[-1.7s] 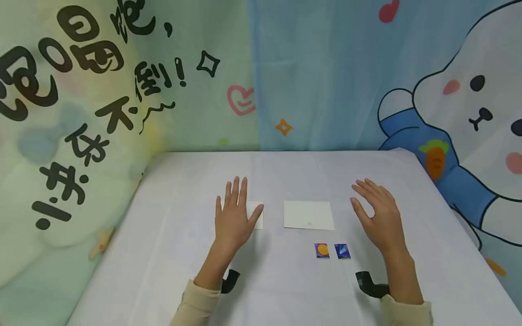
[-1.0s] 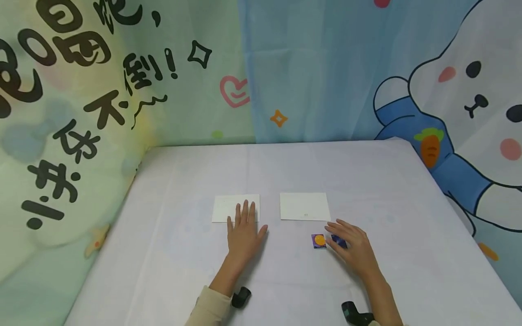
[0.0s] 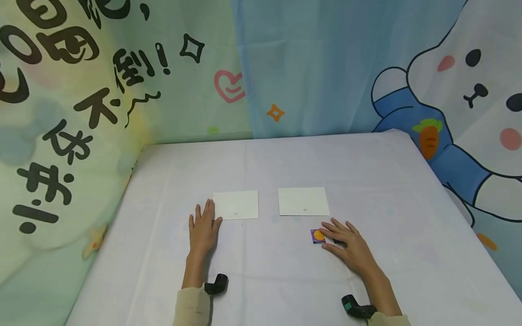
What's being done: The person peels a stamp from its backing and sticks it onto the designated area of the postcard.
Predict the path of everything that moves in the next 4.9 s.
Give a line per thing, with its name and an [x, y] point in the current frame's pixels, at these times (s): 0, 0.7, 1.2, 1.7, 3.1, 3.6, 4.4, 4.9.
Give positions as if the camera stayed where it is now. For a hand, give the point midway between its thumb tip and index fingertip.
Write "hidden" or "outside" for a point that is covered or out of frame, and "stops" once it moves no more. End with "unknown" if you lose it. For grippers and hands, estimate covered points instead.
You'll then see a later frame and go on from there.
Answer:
purple stamp with orange circle: [317, 236] [317, 236] [317, 236] [317, 236] [312, 230] [301, 228] [295, 228] [293, 228]
right hand: [329, 234] [328, 234] [328, 234] [328, 235] [325, 226] [315, 221] [310, 220] [310, 220]

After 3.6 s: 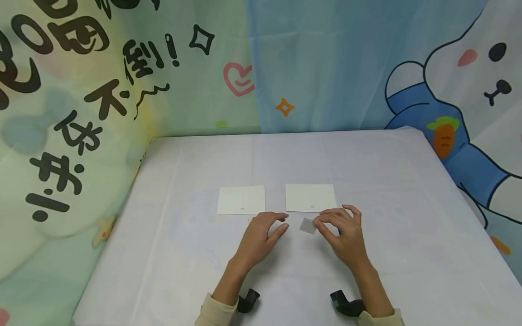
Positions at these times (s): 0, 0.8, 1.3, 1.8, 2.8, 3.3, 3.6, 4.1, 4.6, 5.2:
purple stamp with orange circle: [308, 225] [302, 226] [301, 225] [300, 225] [296, 232] [293, 229] [291, 228] [289, 228] [287, 229] [285, 228]
left hand: [297, 218] [307, 230] [304, 228] [305, 230] [307, 236] [306, 234] [303, 232] [301, 230] [300, 233] [298, 234]
right hand: [324, 219] [319, 218] [318, 218] [314, 219] [303, 226] [303, 224] [306, 227] [305, 228] [303, 231] [301, 231]

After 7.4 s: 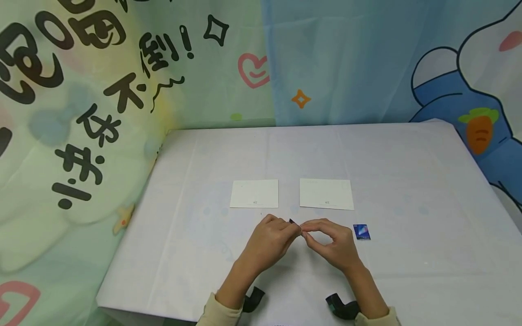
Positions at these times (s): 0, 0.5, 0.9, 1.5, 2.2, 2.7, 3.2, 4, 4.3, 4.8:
purple stamp with orange circle: [294, 223] [293, 223] [293, 223] [293, 223] [296, 223] [296, 224] [298, 224] [300, 221] [303, 216] [302, 215]
left hand: [309, 231] [309, 230] [309, 230] [307, 229] [308, 228] [307, 229] [310, 229] [308, 225] [310, 220] [306, 217]
right hand: [312, 229] [313, 228] [313, 228] [311, 229] [313, 227] [312, 229] [315, 228] [316, 223] [318, 216] [321, 213]

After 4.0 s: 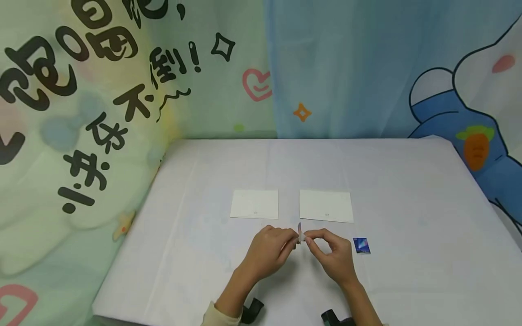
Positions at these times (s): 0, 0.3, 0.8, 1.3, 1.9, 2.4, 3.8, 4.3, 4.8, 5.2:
purple stamp with orange circle: [299, 233] [302, 228] [301, 226] [299, 223] [298, 222] [292, 218] [294, 216] [295, 220] stops
white stamp backing paper: hidden hidden [306, 225] [315, 222] [321, 220] [331, 232] hidden hidden hidden hidden
left hand: [307, 237] [308, 232] [305, 229] [302, 225] [302, 226] [297, 223] [297, 221] [300, 223] [304, 224] [306, 226]
right hand: [315, 235] [316, 228] [319, 225] [330, 221] [336, 221] [342, 235] [326, 236] [322, 225] [311, 222] [313, 220]

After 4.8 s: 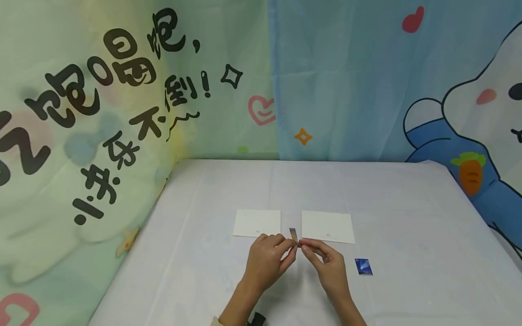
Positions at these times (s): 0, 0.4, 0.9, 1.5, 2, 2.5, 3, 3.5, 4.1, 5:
purple stamp with orange circle: [294, 236] [297, 238] [299, 237] [294, 246] [289, 252] [286, 243] [284, 236] [281, 231] [275, 223] [275, 215]
left hand: [303, 242] [305, 244] [303, 242] [299, 237] [301, 247] [291, 234] [288, 229] [282, 222] [278, 216] [279, 209]
right hand: [310, 240] [312, 239] [315, 238] [308, 242] [304, 247] [301, 241] [298, 234] [296, 229] [291, 224] [290, 219]

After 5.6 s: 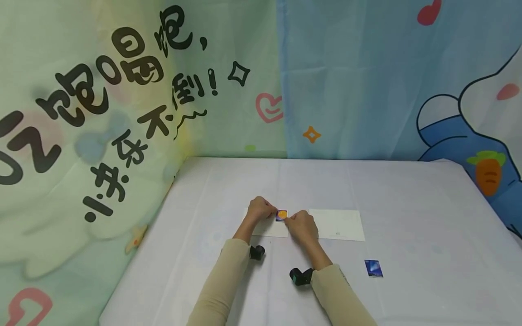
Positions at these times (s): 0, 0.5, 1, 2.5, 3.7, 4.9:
left hand: [285, 210] [285, 211] [285, 210] [285, 210] [285, 208] [262, 206]

